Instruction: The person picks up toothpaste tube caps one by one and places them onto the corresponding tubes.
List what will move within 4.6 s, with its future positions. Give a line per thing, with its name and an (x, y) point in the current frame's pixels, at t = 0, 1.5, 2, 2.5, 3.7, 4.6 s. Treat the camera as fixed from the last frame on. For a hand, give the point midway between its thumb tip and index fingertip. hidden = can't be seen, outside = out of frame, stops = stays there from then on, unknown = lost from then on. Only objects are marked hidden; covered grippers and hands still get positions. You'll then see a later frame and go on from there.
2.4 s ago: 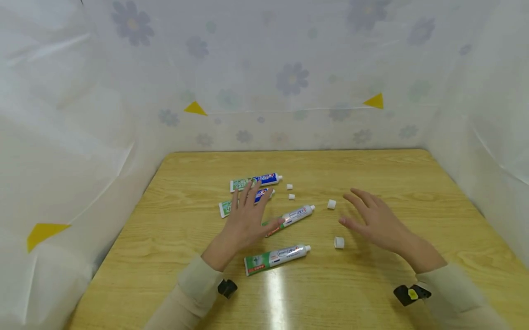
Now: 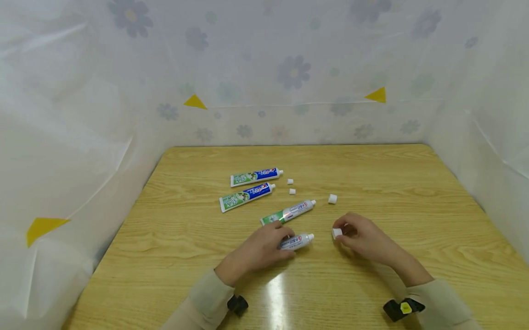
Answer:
silver and green toothpaste tube: (283, 247) (292, 238) (292, 239) (293, 240) (293, 240) (295, 247)
large white toothpaste cap: (337, 234) (326, 231) stops
left hand: (297, 246) (308, 239) (309, 239) (309, 241) stops
right hand: (337, 234) (326, 229) (328, 225) (326, 228) stops

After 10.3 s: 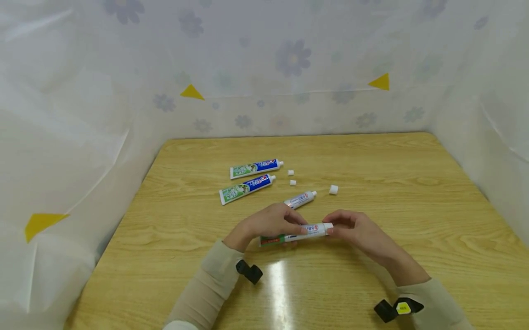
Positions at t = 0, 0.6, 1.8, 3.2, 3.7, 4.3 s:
silver and green toothpaste tube: (294, 234) (297, 233) (295, 234) (302, 228) (303, 230) (308, 220)
large white toothpaste cap: (329, 228) (330, 227) (328, 224) (336, 217) (336, 218) (341, 215)
left hand: (310, 230) (313, 229) (310, 238) (301, 229) (307, 234) (315, 215)
right hand: (328, 226) (330, 224) (326, 221) (337, 213) (337, 213) (342, 209)

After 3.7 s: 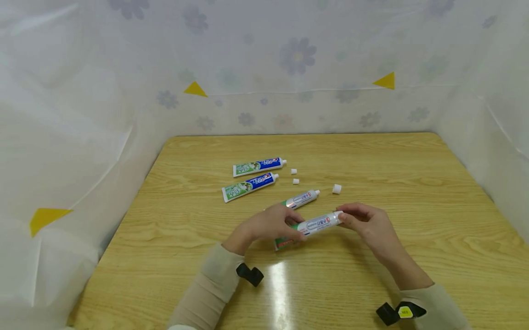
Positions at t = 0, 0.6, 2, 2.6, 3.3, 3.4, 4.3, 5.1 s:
silver and green toothpaste tube: (306, 229) (311, 219) (307, 213) (309, 213) (311, 215) (311, 215) (354, 223) (351, 229)
large white toothpaste cap: (339, 217) (344, 214) (340, 212) (342, 212) (343, 215) (343, 215) (388, 215) (383, 218)
left hand: (309, 233) (318, 214) (316, 206) (319, 207) (322, 211) (323, 211) (300, 197) (297, 194)
right hand: (340, 213) (345, 208) (341, 210) (342, 208) (343, 210) (344, 210) (390, 210) (381, 205)

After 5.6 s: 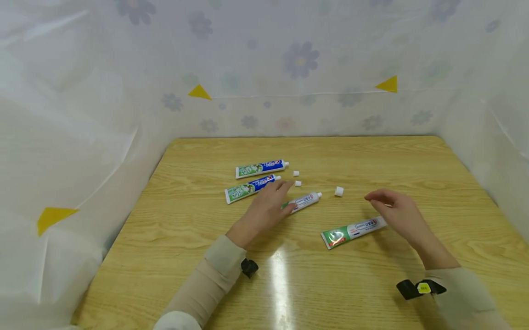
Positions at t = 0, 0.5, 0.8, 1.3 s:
left hand: (298, 193) (304, 194) (305, 200) (304, 205)
right hand: (371, 198) (352, 189) (343, 189) (339, 193)

